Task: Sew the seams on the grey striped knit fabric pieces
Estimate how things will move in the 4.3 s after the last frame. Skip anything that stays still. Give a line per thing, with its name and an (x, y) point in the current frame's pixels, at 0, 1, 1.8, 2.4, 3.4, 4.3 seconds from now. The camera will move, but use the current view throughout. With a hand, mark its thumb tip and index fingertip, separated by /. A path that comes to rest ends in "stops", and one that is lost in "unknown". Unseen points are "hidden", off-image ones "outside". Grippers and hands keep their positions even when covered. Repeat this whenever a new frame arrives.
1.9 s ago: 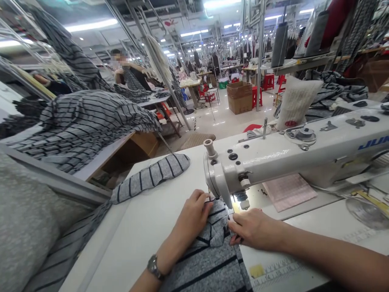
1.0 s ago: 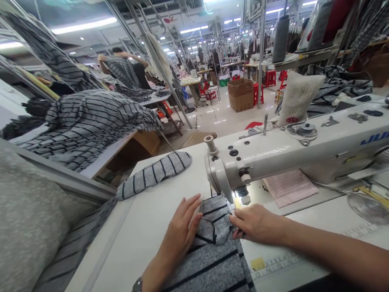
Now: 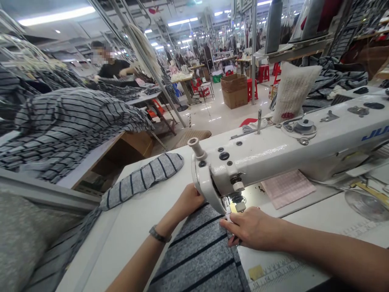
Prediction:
grey striped knit fabric piece: (198, 255) (193, 253) (196, 283) (192, 257) (185, 267) (141, 255)
left hand: (207, 190)/(210, 195) (222, 224)/(227, 211) (227, 243)/(234, 239) (221, 216)/(226, 211) (192, 212)/(207, 208) (216, 215)/(220, 205)
right hand: (228, 244)/(223, 224) (237, 249)/(234, 236) (239, 250)/(240, 237) (236, 228)/(234, 223) (245, 209)/(244, 210) (257, 196)/(254, 200)

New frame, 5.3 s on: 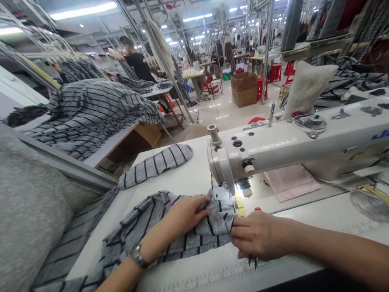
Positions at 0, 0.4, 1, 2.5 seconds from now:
grey striped knit fabric piece: (164, 227) (166, 218) (166, 223) (169, 209)
left hand: (206, 205)/(207, 202) (219, 197)/(223, 196) (224, 215)/(228, 201) (230, 208)/(233, 197)
right hand: (235, 259)/(240, 244) (238, 244)/(241, 233) (244, 209)/(241, 212) (244, 193)/(249, 194)

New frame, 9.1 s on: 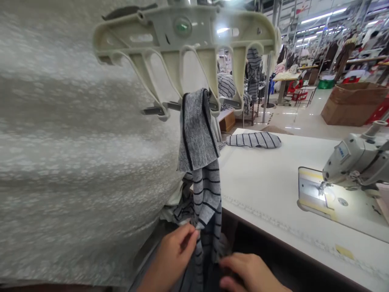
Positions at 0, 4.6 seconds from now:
grey striped knit fabric piece: (205, 211) (343, 214)
right hand: (218, 288)/(214, 271) outside

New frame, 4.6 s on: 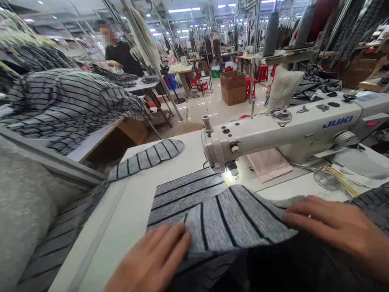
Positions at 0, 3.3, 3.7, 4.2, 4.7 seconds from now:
grey striped knit fabric piece: (222, 219) (197, 211) (189, 216) (225, 210) (226, 206)
right hand: (307, 225)/(286, 222) (237, 229)/(235, 218) (233, 213)/(225, 209) (244, 179)/(237, 181) (243, 180)/(236, 183)

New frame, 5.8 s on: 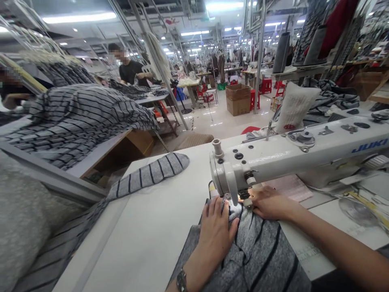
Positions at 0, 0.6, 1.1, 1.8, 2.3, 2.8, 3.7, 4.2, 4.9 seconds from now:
grey striped knit fabric piece: (240, 251) (208, 240) (199, 255) (208, 258) (211, 252) (210, 246) (195, 242) (192, 229) (190, 210)
left hand: (233, 217)/(229, 202) (226, 203)/(226, 206) (224, 267)/(225, 271) (246, 283)/(254, 279) outside/(259, 285) (246, 282)/(256, 287) (237, 252)/(244, 245) (228, 254)/(239, 249) (224, 215)/(229, 216)
right hand: (253, 207)/(247, 206) (240, 224)/(234, 216) outside outside outside/(281, 291) (264, 279)/(255, 275) (262, 277)/(251, 277) (252, 258)/(246, 262) (247, 223)/(234, 218)

